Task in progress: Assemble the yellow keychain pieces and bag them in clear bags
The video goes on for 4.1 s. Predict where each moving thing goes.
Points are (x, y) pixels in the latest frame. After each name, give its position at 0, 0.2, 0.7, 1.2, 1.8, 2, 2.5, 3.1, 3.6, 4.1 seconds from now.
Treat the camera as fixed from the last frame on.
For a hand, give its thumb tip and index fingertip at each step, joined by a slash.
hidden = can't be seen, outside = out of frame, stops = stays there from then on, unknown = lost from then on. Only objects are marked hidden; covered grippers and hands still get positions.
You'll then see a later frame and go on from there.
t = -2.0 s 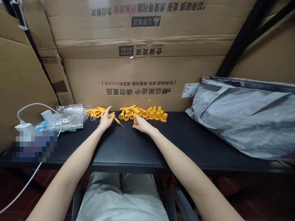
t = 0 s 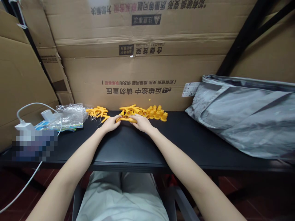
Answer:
right hand: (131, 122)/(128, 117) (130, 123)/(128, 118) (132, 123)/(130, 114) (132, 112)/(134, 121) (133, 112)/(136, 121) (132, 113)/(134, 121) (130, 120)/(132, 117) (132, 116)/(135, 122) (130, 119)/(130, 118) (128, 122)/(128, 121)

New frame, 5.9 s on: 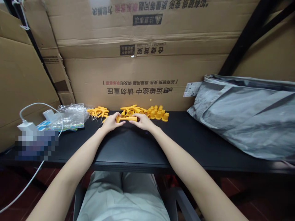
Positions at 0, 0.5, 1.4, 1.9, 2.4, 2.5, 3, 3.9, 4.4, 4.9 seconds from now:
yellow T-shaped corkscrew handle: (120, 119) (120, 119) (133, 105) (133, 108) hidden hidden hidden hidden hidden hidden
yellow flared plastic sleeve: (133, 119) (135, 119) (140, 111) (137, 113) hidden hidden hidden hidden hidden hidden
left hand: (125, 122)/(121, 118) (124, 122)/(122, 116) (121, 120)/(121, 120) (121, 121)/(121, 122) (121, 121)/(121, 123) (121, 121)/(121, 123) (121, 121)/(121, 123) (121, 122)/(122, 124) (121, 122)/(121, 124) (114, 121)/(113, 120)
right hand: (129, 121)/(131, 119) (130, 122)/(131, 119) (137, 112)/(139, 108) (135, 116)/(136, 109) (134, 114)/(136, 111) (133, 114)/(135, 110) (130, 116)/(129, 109) (129, 115)/(126, 110) (129, 112)/(126, 110) (119, 110)/(119, 108)

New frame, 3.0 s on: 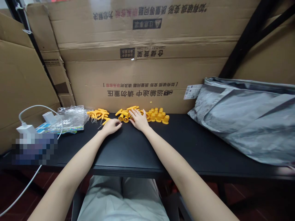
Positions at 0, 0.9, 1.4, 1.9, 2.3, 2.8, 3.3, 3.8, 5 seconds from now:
left hand: (121, 124)/(121, 126) (121, 124)/(121, 126) (121, 124)/(121, 126) (114, 124)/(113, 123) (113, 124)/(112, 122) (114, 124)/(113, 122) (114, 124)/(113, 122) (114, 124)/(113, 122) (108, 124)/(110, 120)
right hand: (130, 118)/(129, 111) (129, 117)/(126, 112) (128, 114)/(126, 112) (119, 112)/(119, 110) (113, 117)/(113, 115) (118, 114)/(118, 111) (135, 118)/(131, 114) (129, 116)/(127, 112) (151, 111)/(149, 106)

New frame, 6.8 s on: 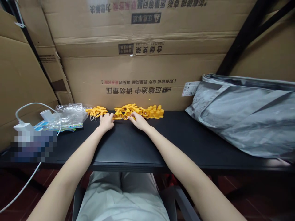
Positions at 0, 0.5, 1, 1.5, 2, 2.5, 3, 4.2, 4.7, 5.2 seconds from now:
yellow T-shaped corkscrew handle: (115, 118) (116, 119) (117, 119) (116, 118) (116, 117) (117, 117) (117, 117) (116, 118) (122, 111) (121, 104)
yellow flared plastic sleeve: (132, 117) (131, 120) (129, 118) (129, 118) (129, 116) (131, 116) (130, 117) (128, 117) (133, 111) (126, 110)
left hand: (113, 120)/(114, 118) (113, 120)/(115, 118) (118, 121)/(119, 118) (117, 120)/(118, 117) (117, 119)/(117, 117) (117, 118)/(118, 115) (118, 119)/(118, 116) (119, 119)/(118, 116) (116, 119)/(114, 111) (111, 121)/(109, 120)
right hand: (128, 116)/(130, 117) (127, 122)/(128, 119) (127, 120)/(127, 119) (128, 120)/(129, 115) (129, 115)/(129, 115) (133, 109)/(131, 117) (131, 111)/(132, 118) (130, 116)/(129, 117) (135, 108)/(137, 109) (125, 111)/(122, 106)

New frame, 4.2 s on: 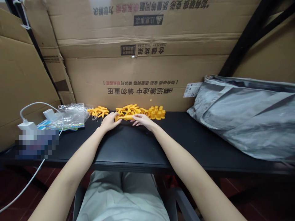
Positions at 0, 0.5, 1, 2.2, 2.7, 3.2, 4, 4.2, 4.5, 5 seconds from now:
yellow T-shaped corkscrew handle: (118, 118) (124, 112) (122, 104) hidden hidden hidden hidden hidden hidden hidden
yellow flared plastic sleeve: (130, 117) (135, 111) (128, 110) hidden hidden hidden hidden hidden hidden hidden
yellow T-shaped corkscrew handle: hidden hidden hidden (107, 112) (109, 116) (111, 122) (114, 121) (115, 121) (116, 121) (118, 119)
yellow flared plastic sleeve: hidden (158, 116) (158, 116) (158, 116) (156, 116) (150, 122) (134, 120) (135, 120) (136, 119) (131, 119)
left hand: (121, 119)/(120, 116) (117, 119)/(116, 112) (112, 121)/(110, 120) (109, 113)/(110, 113) (114, 115)/(110, 120) (113, 119)/(109, 121) (116, 122)/(114, 120) (117, 123)/(116, 121) (118, 123)/(117, 121) (120, 121)/(120, 117)
right hand: (131, 116)/(131, 117) (137, 109)/(139, 110) (126, 112)/(124, 106) (161, 111)/(159, 105) (156, 117)/(152, 110) (148, 121)/(151, 117) (137, 123)/(133, 119) (137, 123)/(135, 119) (137, 122)/(135, 119) (131, 121)/(128, 117)

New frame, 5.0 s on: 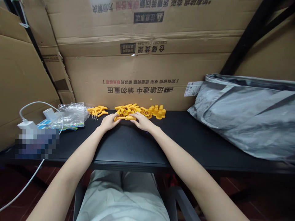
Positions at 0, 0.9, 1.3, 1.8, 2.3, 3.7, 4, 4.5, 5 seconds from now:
yellow T-shaped corkscrew handle: (118, 118) (118, 117) (117, 117) (118, 117) (118, 116) (122, 108) (116, 105) (119, 106) (119, 106)
yellow flared plastic sleeve: (131, 118) (131, 117) (130, 117) (131, 117) (130, 115) (133, 108) (124, 108) (123, 110) (120, 111)
left hand: (120, 120)/(119, 117) (120, 119)/(119, 116) (119, 118)/(118, 116) (120, 119)/(119, 116) (122, 118)/(119, 116) (107, 117)/(103, 112) (107, 119)/(104, 116) (106, 119)/(105, 117) (101, 119)/(104, 117)
right hand: (131, 120)/(128, 116) (132, 113)/(131, 120) (131, 117)/(131, 117) (134, 110)/(133, 118) (132, 117)/(132, 113) (133, 108)/(138, 108) (121, 110)/(122, 104) (120, 115)/(116, 108) (139, 108)/(135, 103)

